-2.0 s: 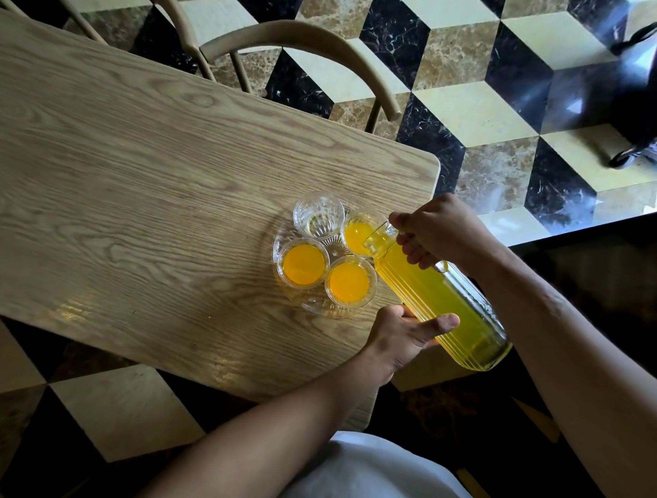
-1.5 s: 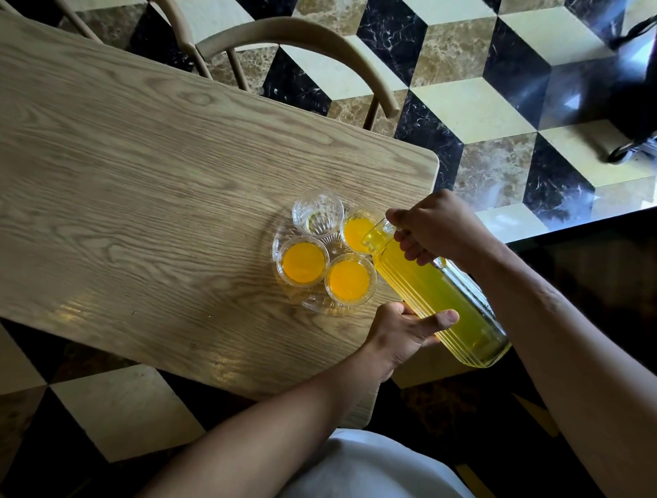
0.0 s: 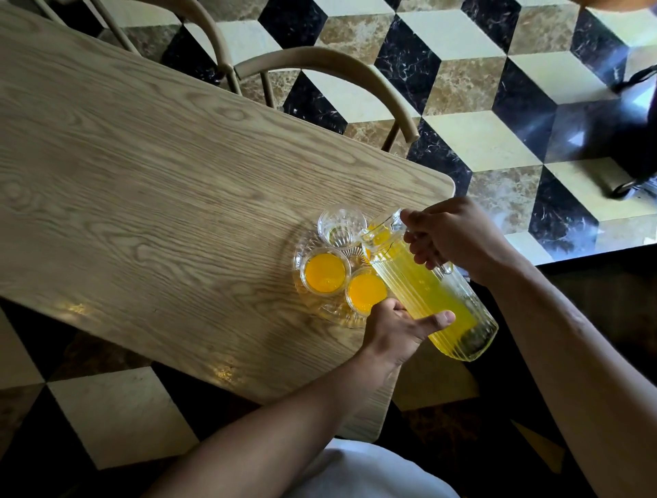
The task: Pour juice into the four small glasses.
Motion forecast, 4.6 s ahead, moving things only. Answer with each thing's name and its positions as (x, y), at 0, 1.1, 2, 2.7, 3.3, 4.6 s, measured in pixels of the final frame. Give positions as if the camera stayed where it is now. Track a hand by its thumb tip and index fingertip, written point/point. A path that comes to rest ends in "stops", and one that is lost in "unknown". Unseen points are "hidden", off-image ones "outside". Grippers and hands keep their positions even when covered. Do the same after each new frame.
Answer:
ribbed glass pitcher: (427, 287) (414, 276) (413, 273) (411, 271) (410, 267) (402, 252)
left hand: (450, 315)/(413, 313) (438, 296)/(400, 304) (438, 292)/(398, 302) (431, 286)/(399, 295) (434, 280)/(404, 297) (435, 257)/(441, 271)
right hand: (399, 212)/(410, 243) (366, 200)/(381, 228) (359, 197)/(374, 224) (352, 195)/(366, 221) (346, 195)/(363, 220) (325, 199)/(349, 216)

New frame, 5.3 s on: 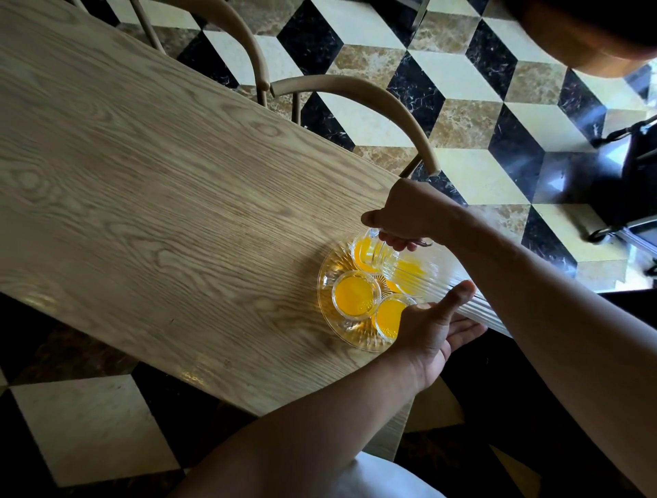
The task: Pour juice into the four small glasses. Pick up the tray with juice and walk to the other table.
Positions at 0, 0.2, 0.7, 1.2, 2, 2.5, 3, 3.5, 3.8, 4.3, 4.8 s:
ribbed glass pitcher: (441, 282) (439, 282) (455, 300) (498, 345) (449, 485) (308, 352) (278, 209) (285, 197) (274, 204) (271, 202) (269, 200)
left hand: (483, 296)/(473, 304) (481, 297)/(471, 305) (482, 324)/(435, 329) (514, 388)/(454, 359) outside/(401, 439) (304, 381)/(290, 330) (259, 262)/(271, 213) (261, 234)/(282, 197) (258, 239)/(279, 199) (249, 242)/(270, 206) (247, 240)/(270, 204)
right hand: (361, 218)/(383, 237) (361, 218)/(381, 236) (410, 215)/(420, 242) (516, 269)/(505, 300) (518, 462)/(487, 470) (327, 343)/(318, 362) (261, 245)/(255, 238) (255, 237)/(259, 223) (243, 243)/(251, 224) stops

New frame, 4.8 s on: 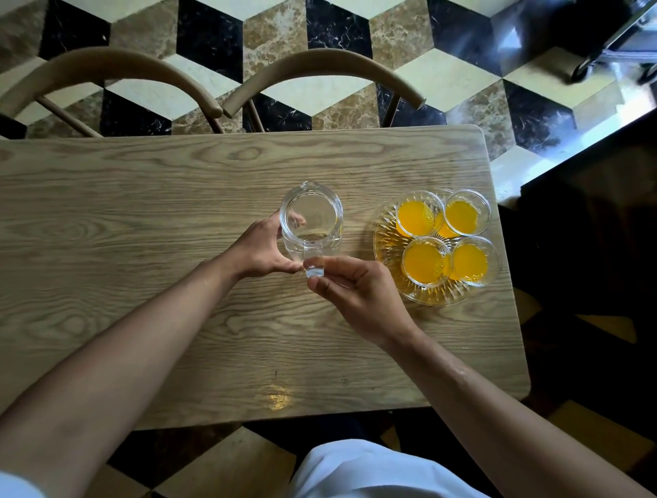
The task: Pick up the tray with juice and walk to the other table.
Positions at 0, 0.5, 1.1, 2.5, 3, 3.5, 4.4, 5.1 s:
ribbed glass pitcher: (311, 225) (297, 234) stops
left hand: (301, 269)/(299, 224) (293, 280)/(282, 225) (340, 339)/(315, 298) (367, 269)/(363, 259) (369, 243)/(359, 238) (373, 244)/(370, 242) (369, 246)/(375, 246) (370, 253)/(379, 253)
right hand: (315, 280)/(311, 262) (340, 280)/(340, 255) (441, 315)/(441, 266) (504, 256)/(508, 242) (493, 242)/(492, 246) (483, 244)/(486, 249) (479, 244)/(484, 249) (485, 246)/(491, 252)

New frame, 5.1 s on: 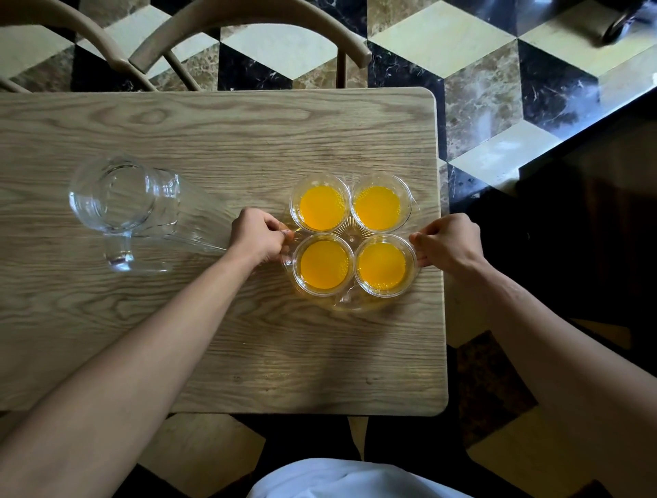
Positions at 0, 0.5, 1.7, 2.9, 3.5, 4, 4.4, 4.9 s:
round glass tray with four small glasses: (352, 242) (350, 277) (297, 440) outside outside outside outside outside
left hand: (282, 238)/(287, 240) (276, 263)/(282, 268) (228, 458)/(227, 465) outside outside outside outside outside
right hand: (413, 238)/(417, 246) (416, 271)/(421, 280) (356, 376)/(365, 382) outside outside outside outside outside

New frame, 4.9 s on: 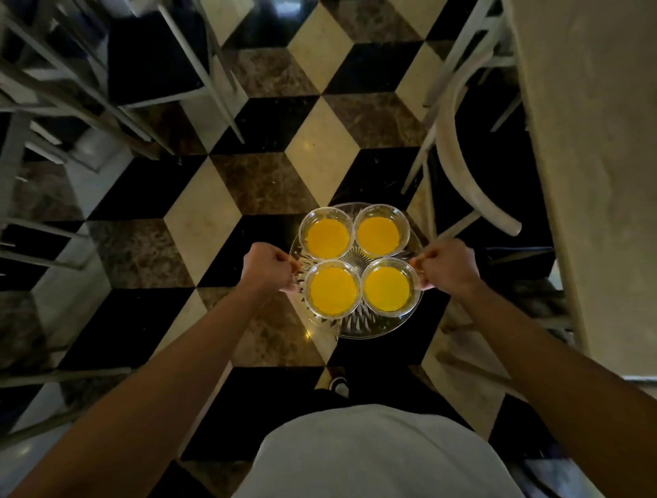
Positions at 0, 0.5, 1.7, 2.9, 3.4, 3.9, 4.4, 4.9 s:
round glass tray with four small glasses: (357, 271) (350, 149) outside outside outside outside outside outside
left hand: (285, 270)/(291, 271) (288, 151)/(290, 152) outside outside outside outside outside outside
right hand: (416, 264)/(413, 265) (409, 135)/(404, 134) outside outside outside outside outside outside

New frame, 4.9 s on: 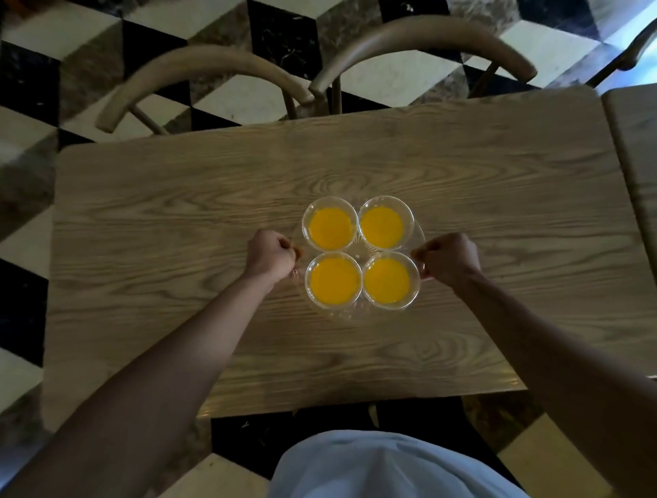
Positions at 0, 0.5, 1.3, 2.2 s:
round glass tray with four small glasses: (358, 258) (356, 241) stops
left hand: (282, 255)/(293, 254) (285, 242)/(297, 239) (281, 245)/(294, 242) (294, 242)/(296, 249)
right hand: (416, 255)/(417, 260) (411, 239)/(413, 243) (407, 243)/(407, 244) (409, 241)/(407, 250)

